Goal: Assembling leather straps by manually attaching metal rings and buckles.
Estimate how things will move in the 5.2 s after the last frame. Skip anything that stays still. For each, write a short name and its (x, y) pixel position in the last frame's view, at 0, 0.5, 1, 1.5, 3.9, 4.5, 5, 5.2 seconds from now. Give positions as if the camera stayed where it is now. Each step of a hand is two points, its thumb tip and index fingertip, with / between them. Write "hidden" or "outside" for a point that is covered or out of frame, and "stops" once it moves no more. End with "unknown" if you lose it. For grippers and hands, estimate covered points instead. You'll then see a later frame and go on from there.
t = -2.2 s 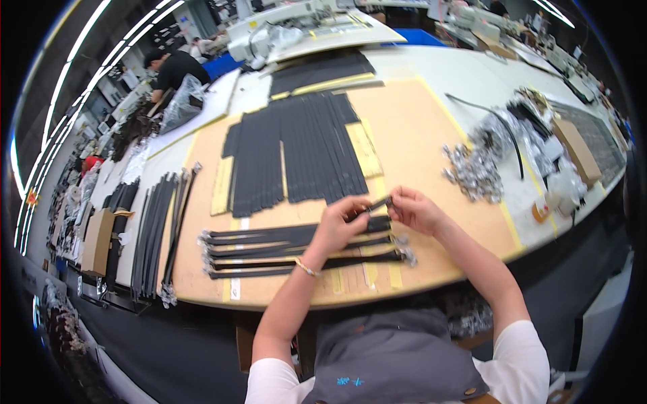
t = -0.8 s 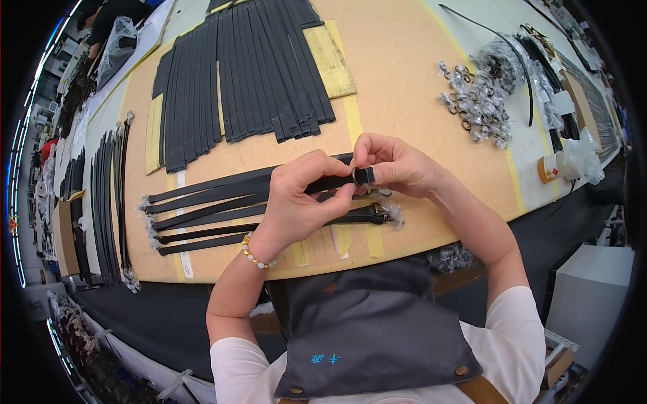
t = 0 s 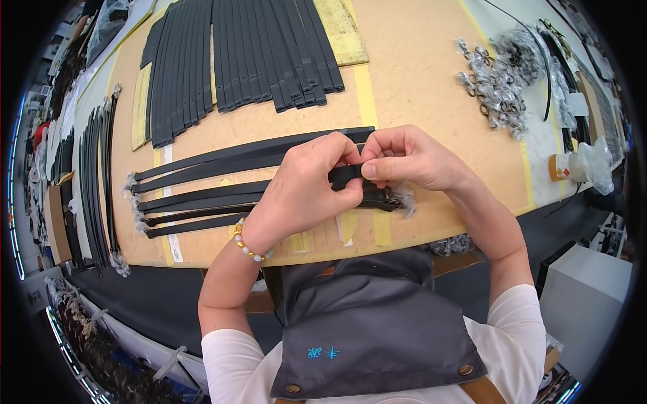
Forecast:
black leather strap: (253, 188) (252, 189) (253, 185) (250, 189) (248, 203) stops
left hand: (354, 180)/(350, 163) (354, 178)/(349, 162) (355, 178)/(353, 167) (359, 179)/(354, 164) (361, 197)/(336, 200) (366, 195)/(343, 198) (350, 205)/(334, 200) (368, 209)/(344, 203)
right hand: (365, 169)/(367, 171) (363, 169)/(366, 171) (363, 170)/(365, 172) (365, 170)/(383, 182) (371, 182)/(372, 184) stops

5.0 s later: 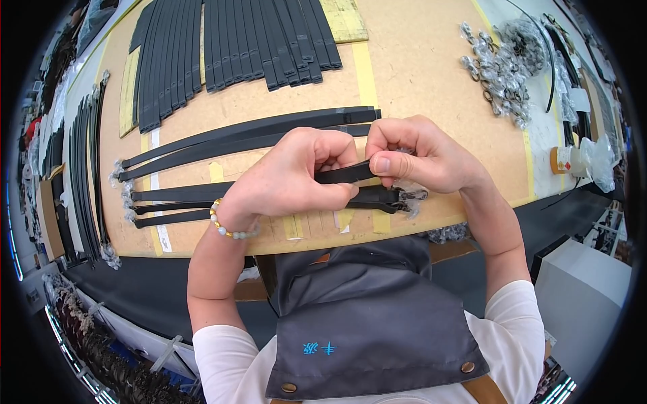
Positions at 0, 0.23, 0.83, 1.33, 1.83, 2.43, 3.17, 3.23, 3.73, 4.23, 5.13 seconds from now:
black leather strap: (233, 188) (233, 188) (225, 189) (238, 188) (244, 174) (234, 168) (243, 183) (243, 183) (242, 185) (234, 194) (234, 184)
black leather strap: (246, 142) (246, 142) (246, 142) (246, 142) (246, 142) (246, 142) (246, 142) (246, 142) (246, 142) (246, 142) (225, 149)
left hand: (348, 190)/(331, 184) (368, 194)/(341, 187) (365, 179)/(350, 195) (368, 193)/(344, 192) (364, 169)/(371, 139) (348, 138)/(345, 139) (346, 176)/(347, 178) (347, 177)/(347, 179) (351, 182)/(351, 175) (338, 140)/(339, 138) (337, 132)/(326, 118)
right hand: (372, 163)/(376, 171) (372, 162)/(376, 169) (373, 164)/(377, 171) (370, 177)/(381, 190) (383, 141)/(378, 173) (389, 147)/(388, 172) (369, 169)/(374, 175) (369, 169)/(374, 175) (371, 163)/(373, 178) (377, 184)/(390, 186) (453, 76)/(453, 67)

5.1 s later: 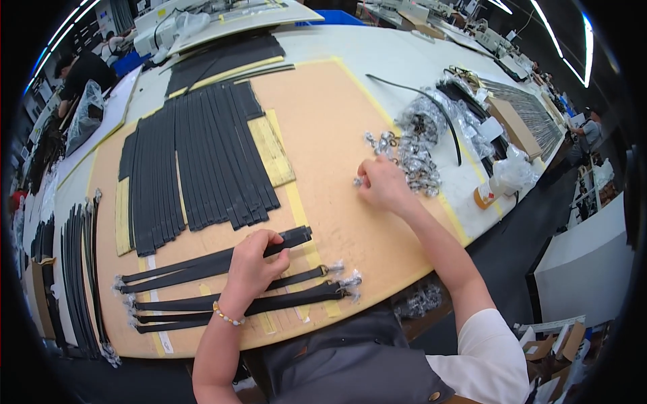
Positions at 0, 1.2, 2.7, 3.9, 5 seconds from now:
black leather strap: (214, 270) (209, 272) (224, 277) (223, 276) (230, 278)
plastic-wrapped metal clasp: (359, 182) (305, 226) (311, 249) (312, 249) hidden
left hand: (285, 251)/(276, 243) (281, 248)/(277, 234) (297, 266)/(289, 253) (297, 264)/(292, 251) (304, 272)/(292, 263)
right hand: (366, 181)/(365, 173) (313, 228)/(312, 220) (301, 254)/(303, 258) (301, 256)/(303, 258) (299, 261)/(317, 268)

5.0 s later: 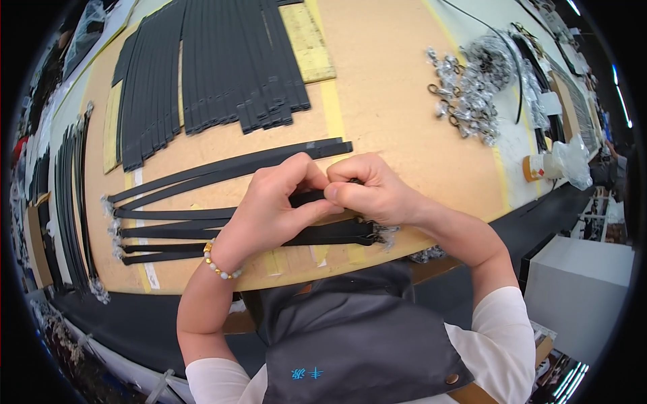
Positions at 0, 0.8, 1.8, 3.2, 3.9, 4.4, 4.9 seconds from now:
black leather strap: (227, 213) (210, 209) stops
black leather strap: (228, 173) (226, 172) (213, 181) (226, 198) stops
plastic-wrapped metal clasp: hidden hidden (347, 139) (338, 183) (334, 183) (338, 181) (342, 178)
left hand: (333, 205)/(318, 191) (311, 162)/(304, 151) (311, 159)/(306, 140) (324, 196)/(315, 177) (321, 197)/(314, 182) (321, 194)/(315, 183) (323, 195)/(330, 169)
right hand: (330, 191)/(352, 203) (393, 125)/(397, 117) (358, 143)/(345, 127) (333, 187)/(337, 188) (331, 187)/(341, 190) unknown

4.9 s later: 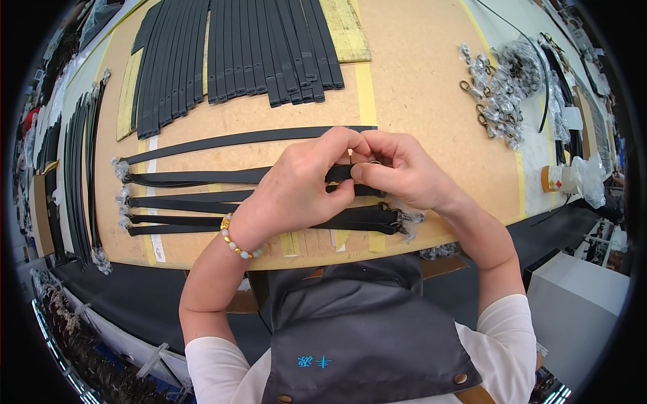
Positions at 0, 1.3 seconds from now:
black leather strap: (245, 176) (255, 168)
plastic-wrapped metal clasp: (370, 163) (413, 161)
left hand: (350, 177)/(361, 151) (352, 147)/(352, 139)
right hand: (354, 170)/(361, 172) (459, 87)/(463, 85)

